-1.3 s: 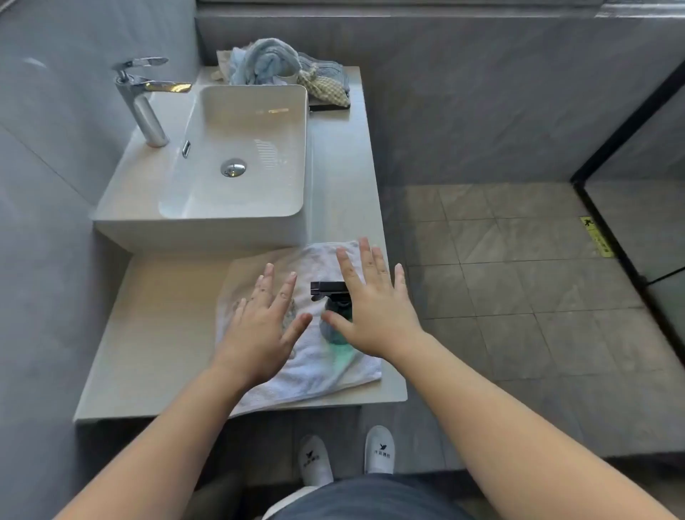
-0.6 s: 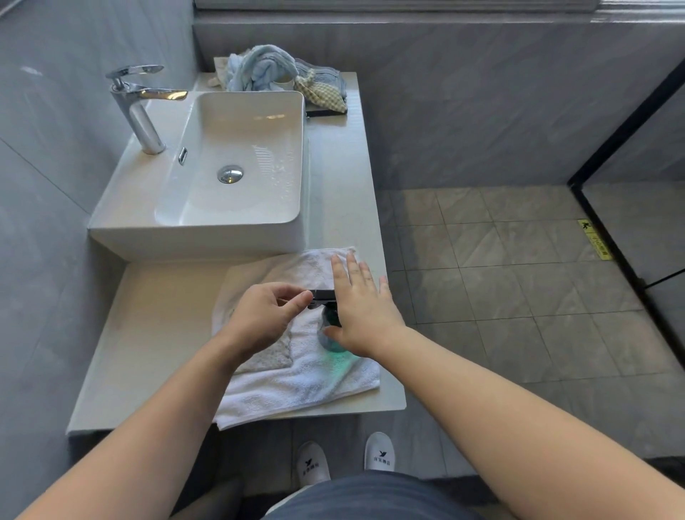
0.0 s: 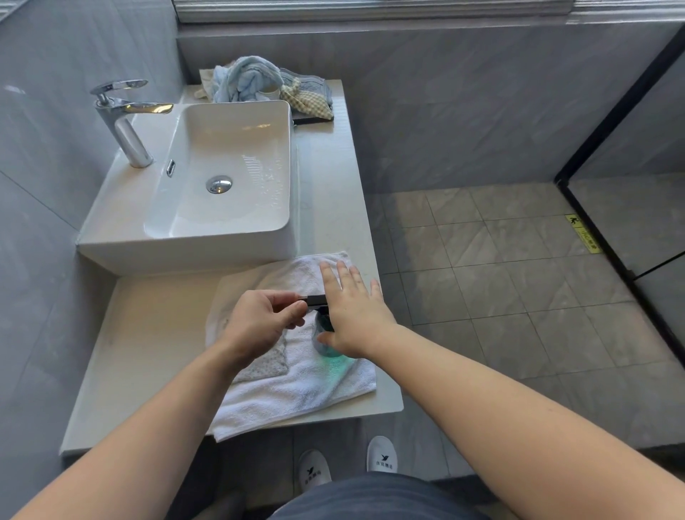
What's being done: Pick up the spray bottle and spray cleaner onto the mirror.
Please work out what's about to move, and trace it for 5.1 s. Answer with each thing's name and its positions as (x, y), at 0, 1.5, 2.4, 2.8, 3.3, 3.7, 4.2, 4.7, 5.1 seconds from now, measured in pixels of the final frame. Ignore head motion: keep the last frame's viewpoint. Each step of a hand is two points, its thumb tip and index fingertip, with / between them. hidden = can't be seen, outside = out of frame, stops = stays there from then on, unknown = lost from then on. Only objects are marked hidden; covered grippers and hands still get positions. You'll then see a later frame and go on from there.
green spray bottle with black trigger: (324, 329) (324, 329) (324, 329) (324, 329) (324, 329) (327, 326) (328, 328) (312, 325) (238, 278)
small gray cloth: (264, 360) (264, 360) (264, 360) (255, 319) (264, 356) (225, 369) hidden hidden hidden
left hand: (303, 306)/(308, 303) (305, 312)/(306, 298) (268, 383)/(267, 303) (269, 368)/(268, 302) (265, 380)/(255, 372) (242, 351)/(249, 345) (243, 336)/(238, 287) (188, 364)/(173, 297) (89, 359)/(63, 265)
right hand: (318, 333)/(327, 260) (318, 334)/(321, 264) (324, 327)/(321, 268) (326, 327)/(322, 268) (325, 325)/(322, 270) (333, 316)/(323, 279) (316, 325)/(315, 304) (276, 303)/(287, 298) (160, 223)/(174, 166)

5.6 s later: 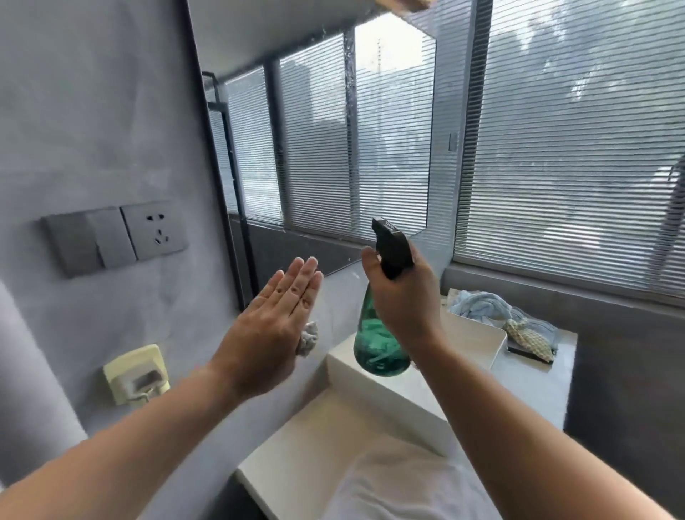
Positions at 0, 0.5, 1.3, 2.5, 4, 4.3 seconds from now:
green spray bottle with black trigger: (383, 316) (361, 231) (320, 145) (305, 153) (361, 173) (372, 176)
small gray cloth: (306, 339) (281, 237) (202, 127) (190, 148) (229, 159) (242, 167)
left hand: (291, 326)/(313, 274) (269, 222)/(289, 157) (172, 105)/(173, 3) (160, 124)/(166, 36) (210, 142)/(213, 60) (220, 153)/(228, 70)
right hand: (366, 250)/(375, 251) (341, 157)/(348, 161) (303, 51)/(303, 59) (292, 79)/(284, 62) (355, 105)/(356, 107) (368, 111)/(371, 117)

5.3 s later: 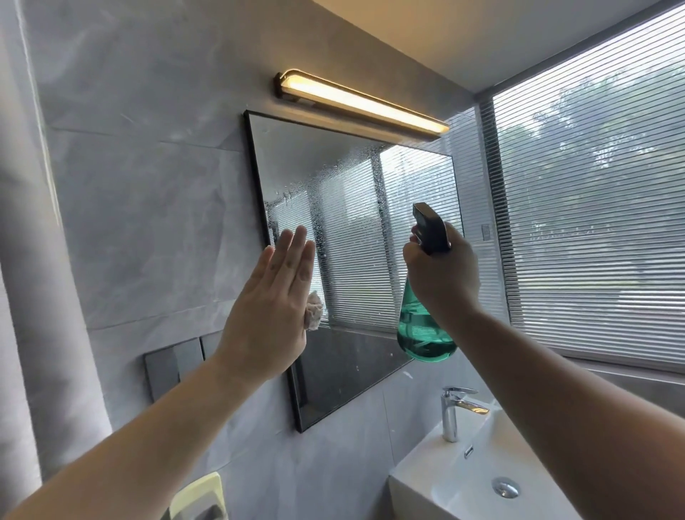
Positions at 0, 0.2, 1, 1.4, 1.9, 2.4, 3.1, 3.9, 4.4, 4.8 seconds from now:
green spray bottle with black trigger: (426, 300) (424, 299) (429, 270) (419, 247) (426, 240) (432, 251) (436, 275) (442, 282) (436, 230) (429, 229)
small gray cloth: (312, 311) (311, 311) (311, 306) (301, 290) (313, 305) (316, 300) (315, 304) (319, 308) (315, 285) (304, 267)
left hand: (300, 296)/(304, 242) (298, 296)/(302, 242) (299, 289)/(311, 238) (293, 266)/(304, 219) (314, 277)/(329, 235) (319, 273)/(332, 232) (318, 281)/(332, 239) (321, 287)/(336, 246) (315, 259)/(333, 225) (303, 246)/(323, 212)
right hand: (412, 245)/(414, 243) (413, 244)/(416, 245) (417, 220)/(419, 219) (406, 198)/(408, 197) (416, 191)/(423, 192) (418, 205)/(422, 204) (421, 230)/(424, 229) (432, 239)/(434, 240) (423, 191)/(428, 190) (419, 190)/(425, 191)

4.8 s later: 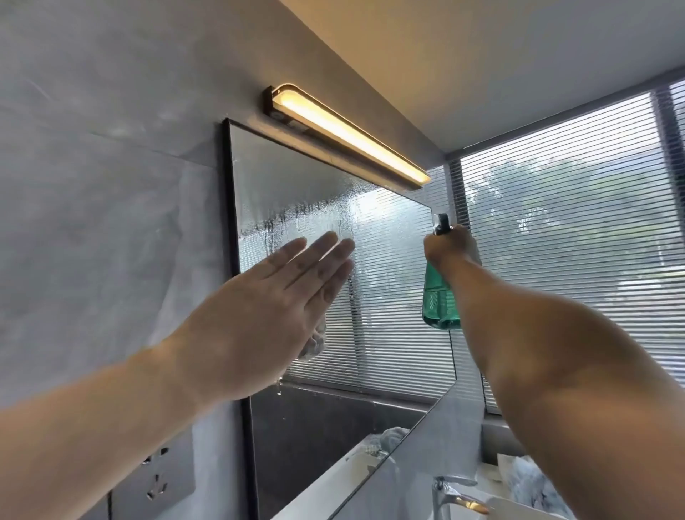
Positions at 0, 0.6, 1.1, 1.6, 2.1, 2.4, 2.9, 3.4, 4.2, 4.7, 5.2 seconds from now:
green spray bottle with black trigger: (441, 284) (441, 280) (446, 282) (453, 281) (464, 285) (456, 268) (465, 226) (457, 202) (435, 202) (437, 213) (429, 214)
small gray cloth: (314, 341) (327, 347) (328, 349) (323, 348) (333, 353) (331, 344) (326, 337) (317, 338) (304, 333) stops
left hand: (321, 309)/(342, 256) (328, 306)/(356, 260) (329, 310)/(355, 266) (342, 313)/(348, 267) (344, 347)/(373, 269) (344, 310)/(364, 246) (332, 293)/(356, 246) (322, 300)/(346, 244) (313, 302)/(340, 232) (318, 302)/(351, 232) (313, 300)/(348, 239)
right hand: (432, 237)/(436, 239) (429, 232)/(429, 230) (436, 230)/(435, 231) (435, 228)/(436, 225) (445, 229)/(446, 228) (444, 214)/(438, 216) (456, 174)/(453, 170) (440, 153)/(445, 146) (418, 157)/(418, 133) (421, 167)/(419, 149) (419, 166)/(414, 149)

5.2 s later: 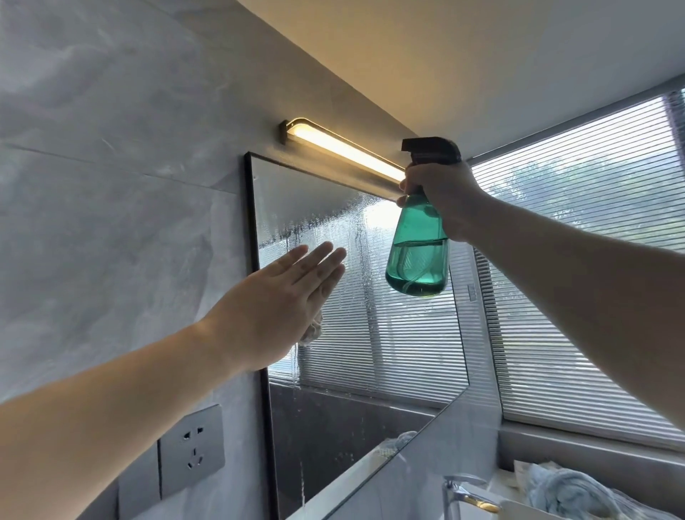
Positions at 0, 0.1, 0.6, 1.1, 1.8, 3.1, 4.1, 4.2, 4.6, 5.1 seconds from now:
green spray bottle with black trigger: (418, 232) (417, 233) (408, 241) (406, 248) (412, 262) (444, 264) (452, 280) (452, 280) (455, 281) (455, 289)
small gray cloth: (311, 329) (310, 332) (297, 331) (283, 327) (279, 330) (287, 339) (294, 338) stops
left hand: (314, 306)/(345, 257) (314, 301)/(340, 255) (298, 301)/(326, 261) (283, 298)/(309, 265) (279, 300)/(306, 265) (289, 316)/(313, 279) (297, 307)/(321, 271) (296, 307)/(322, 271) (297, 309)/(323, 273) (300, 311)/(320, 275)
right hand: (407, 192)/(404, 177) (407, 191)/(404, 179) (396, 197)/(388, 182) (396, 206)/(382, 185) (398, 220)/(391, 204) (430, 225)/(428, 218) (432, 228)/(435, 225) (431, 227)/(434, 224) (441, 228)/(443, 228) (436, 236)/(439, 234)

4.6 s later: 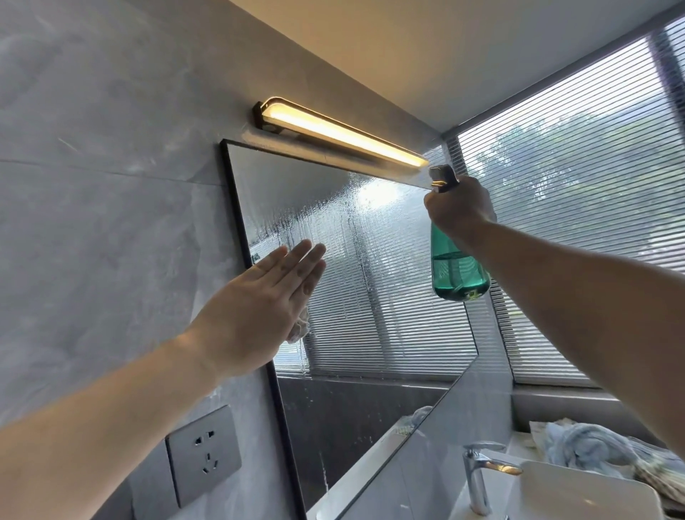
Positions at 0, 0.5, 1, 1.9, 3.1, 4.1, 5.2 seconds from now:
green spray bottle with black trigger: (456, 249) (457, 256) (458, 282) (467, 322) (485, 365) (472, 450) outside
small gray cloth: (299, 327) (296, 325) (300, 336) (310, 351) (314, 348) (306, 371) (321, 403)
left hand: (295, 296)/(317, 256) (298, 298)/(315, 258) (302, 308)/(320, 270) (313, 326)/(331, 280) (311, 330)/(321, 272) (304, 354)/(307, 291) (320, 389)/(319, 325)
right hand: (436, 195)/(437, 195) (432, 205)/(434, 202) (431, 228)/(432, 228) (440, 267)/(436, 263) (451, 305)/(442, 294) (430, 383)/(413, 363) (449, 509)/(435, 500)

